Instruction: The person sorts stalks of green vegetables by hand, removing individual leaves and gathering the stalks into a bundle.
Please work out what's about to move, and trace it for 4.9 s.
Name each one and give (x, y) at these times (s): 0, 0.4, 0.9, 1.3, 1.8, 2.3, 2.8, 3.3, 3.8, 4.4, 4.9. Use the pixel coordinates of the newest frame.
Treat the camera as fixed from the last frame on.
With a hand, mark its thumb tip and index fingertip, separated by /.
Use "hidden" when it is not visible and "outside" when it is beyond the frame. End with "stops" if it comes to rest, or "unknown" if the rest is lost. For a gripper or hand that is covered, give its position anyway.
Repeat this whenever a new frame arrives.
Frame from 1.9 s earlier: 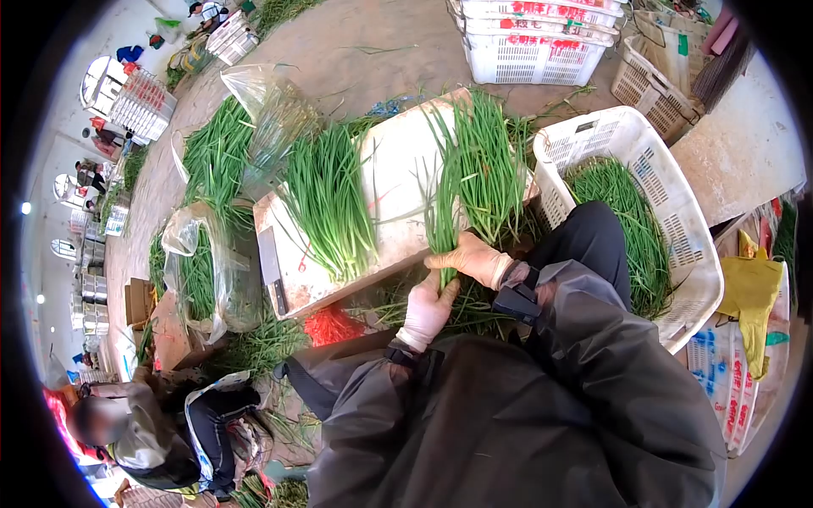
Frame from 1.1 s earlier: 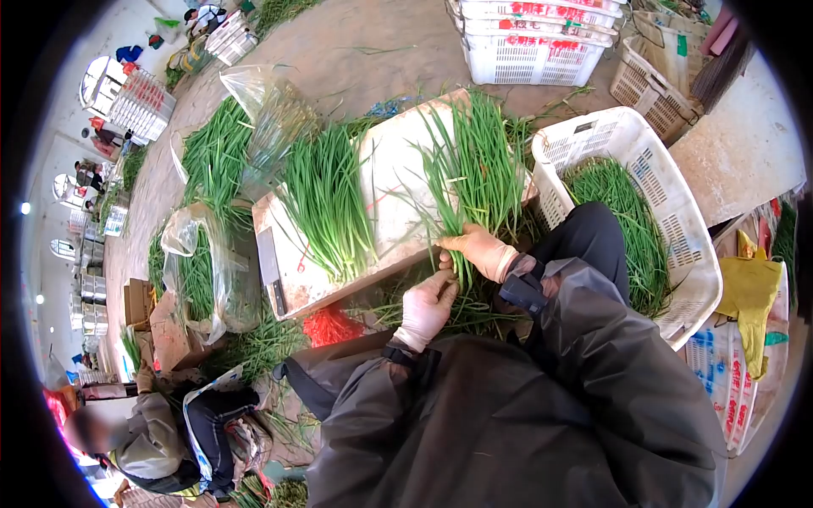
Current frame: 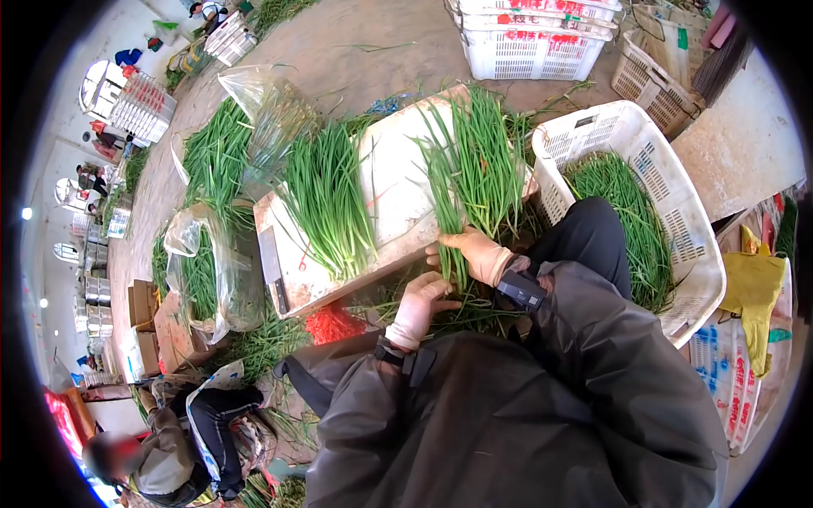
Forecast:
bundle of green stalks: (447, 226) (447, 226) (436, 226) (467, 236) (445, 229) (426, 231) (442, 236) (439, 231) (428, 231) (426, 233) (418, 232)
left hand: (444, 280)/(449, 283) (437, 265)/(457, 267) (439, 256)/(455, 265) (472, 286)/(473, 291) (437, 280)/(438, 284) (434, 279)/(439, 281) (450, 284)/(453, 283) (427, 269)/(447, 270) (427, 271)/(441, 274) (431, 272)/(439, 274) (435, 275)/(434, 277)
right hand: (440, 236)/(436, 231) (439, 240)/(437, 226) (433, 260)/(433, 255) (463, 182)/(454, 184) (548, 123)/(540, 120) (476, 175)/(470, 180) (452, 200)/(457, 205) (459, 192)/(456, 195) stops

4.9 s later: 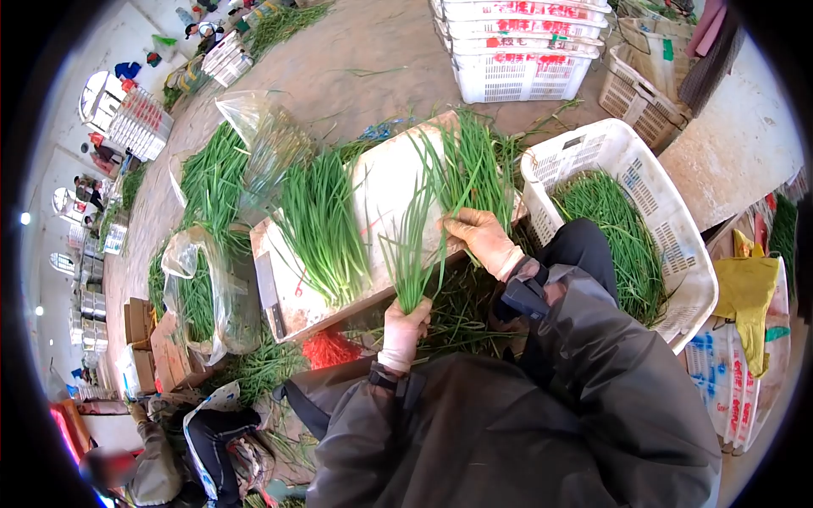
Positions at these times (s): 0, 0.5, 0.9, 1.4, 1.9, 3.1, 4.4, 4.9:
bundle of green stalks: (410, 260) (385, 254) (389, 252) (393, 245) (379, 230) (429, 220) (407, 241) (394, 247)
loose pile of green stalks: (474, 175) (474, 175) (474, 175) (474, 175) (440, 185) (452, 181) (446, 186) (455, 202)
single green leaf: (441, 258) (431, 270) (432, 279) (446, 306) hidden hidden hidden hidden
left hand: (427, 301)/(426, 303) (406, 290)/(407, 291) (410, 287)/(410, 288) (417, 282)/(417, 278) (410, 252)/(418, 249) (472, 249)/(466, 252) (439, 281)/(438, 269) (405, 278)/(407, 279)
right hand: (447, 221)/(439, 223) (447, 233)/(439, 231) (451, 259)/(443, 257) (479, 327)/(479, 318) (475, 244)/(486, 241) (493, 215)/(501, 203) (457, 215)/(463, 210) (516, 159)/(522, 161)

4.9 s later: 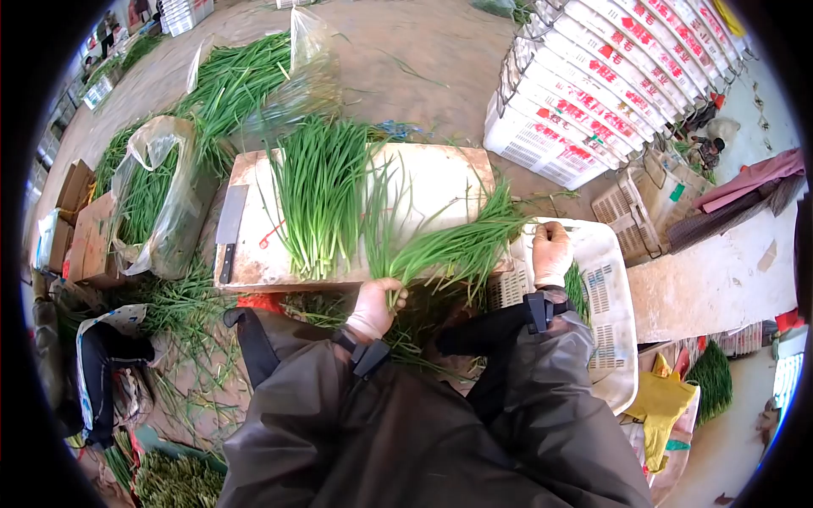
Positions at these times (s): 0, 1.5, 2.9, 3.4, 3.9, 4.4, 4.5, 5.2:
bundle of green stalks: (400, 248) (405, 256) (409, 261) (410, 260) (421, 259) (421, 262) (421, 262) (452, 273)
left hand: (397, 281)/(398, 283) (391, 281)/(395, 286) (405, 292)/(414, 291) (404, 292)/(415, 293) (430, 305)/(433, 290) (429, 312)/(433, 308) (429, 313)/(433, 308) (411, 349)/(423, 334)
right hand: (540, 225)/(542, 229) (436, 310)/(435, 292) (414, 302)/(423, 297) (448, 295)/(445, 298) (431, 285)/(428, 273) (428, 297)/(417, 292) (428, 299)/(417, 294) (496, 242)/(486, 237)

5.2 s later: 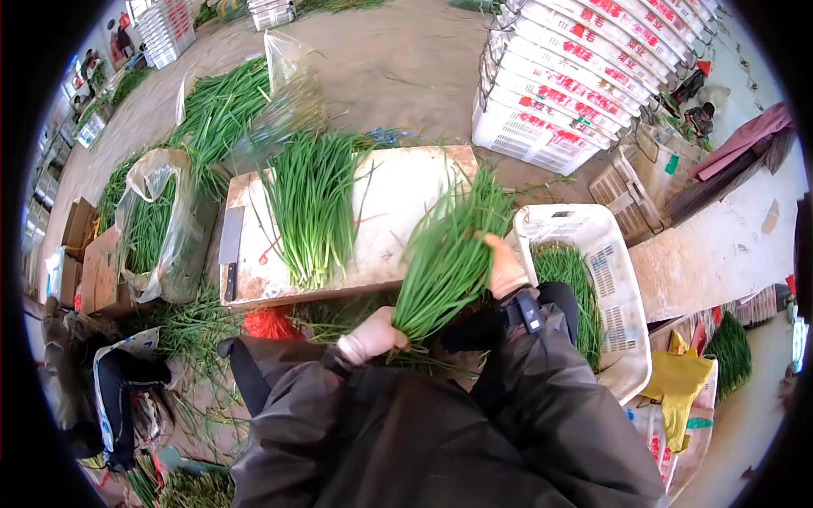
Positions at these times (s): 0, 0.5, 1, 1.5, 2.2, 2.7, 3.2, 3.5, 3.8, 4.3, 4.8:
bundle of green stalks: (441, 269) (346, 225) (359, 230) (369, 237) (390, 240) (390, 241) (371, 233) (372, 235) (377, 235) (401, 235) (387, 234)
left hand: (407, 346)/(418, 331) (352, 301)/(366, 280) (377, 290)/(384, 271) (390, 284)/(394, 279) (400, 288)/(411, 289) (403, 286)/(408, 283) (394, 280)/(391, 274) (397, 281)/(394, 277) (405, 280)/(406, 279) (420, 279)/(420, 280) (404, 277)/(408, 277)
right hand: (482, 234)/(472, 230) (529, 195)/(522, 199) (412, 267)/(411, 251) (423, 251)/(425, 237) (406, 292)/(412, 266) (398, 313)/(407, 284) (436, 282)/(438, 292) (433, 277)/(429, 280) (435, 283)/(439, 285) (425, 297)/(432, 299) (438, 286)/(437, 285)

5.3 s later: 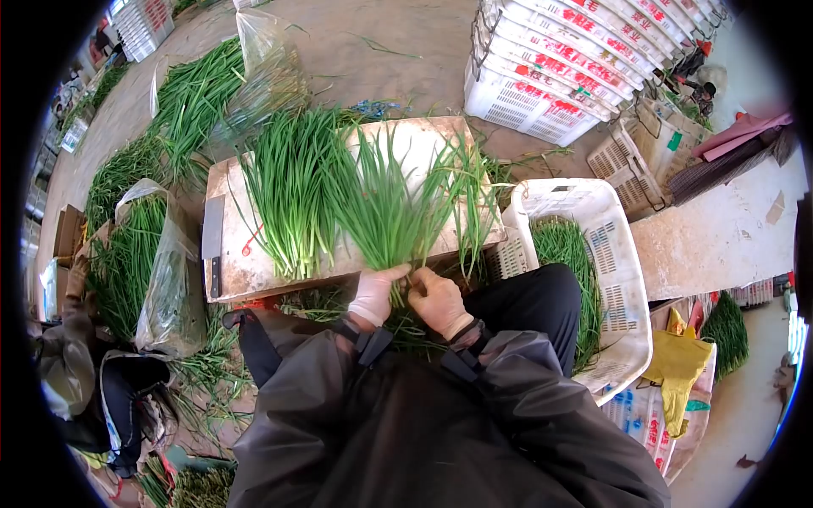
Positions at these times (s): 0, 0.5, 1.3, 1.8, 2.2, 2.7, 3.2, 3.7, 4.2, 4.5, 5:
left hand: (406, 265)/(405, 263) (393, 264)/(399, 261) (386, 265)/(390, 262) (392, 271)/(394, 266) (396, 273)/(398, 263) (400, 275)/(402, 265) (399, 280)/(399, 270) (405, 295)/(404, 283) (388, 291)/(391, 284) (389, 288)/(394, 287) (384, 285)/(389, 284)
right hand: (414, 289)/(416, 282) (412, 261)/(418, 280) (432, 265)/(430, 268) (422, 275)/(422, 279) (415, 277)/(413, 281) (413, 279)/(417, 274) (423, 272)/(416, 276) (398, 277)/(399, 271) (399, 274)/(406, 246) (400, 284)/(399, 283) (453, 263)/(446, 267)

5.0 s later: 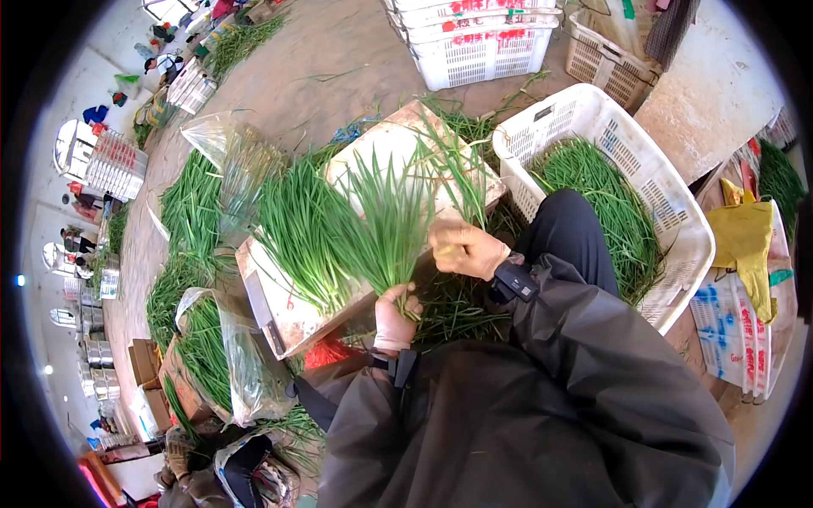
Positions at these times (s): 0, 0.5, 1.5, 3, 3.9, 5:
loose pile of green stalks: (460, 180) (460, 180) (460, 180) (430, 212) hidden hidden
left hand: (401, 286)/(406, 283) (409, 288)/(411, 283) (399, 277)/(403, 271) (414, 272)/(413, 264) (408, 272)/(412, 271) (393, 294)/(398, 283)
right hand: (435, 242)/(430, 249) (411, 261)/(416, 254) (452, 317)/(449, 311) (438, 263)/(440, 255) (450, 305)/(460, 294) (452, 170)/(451, 174)

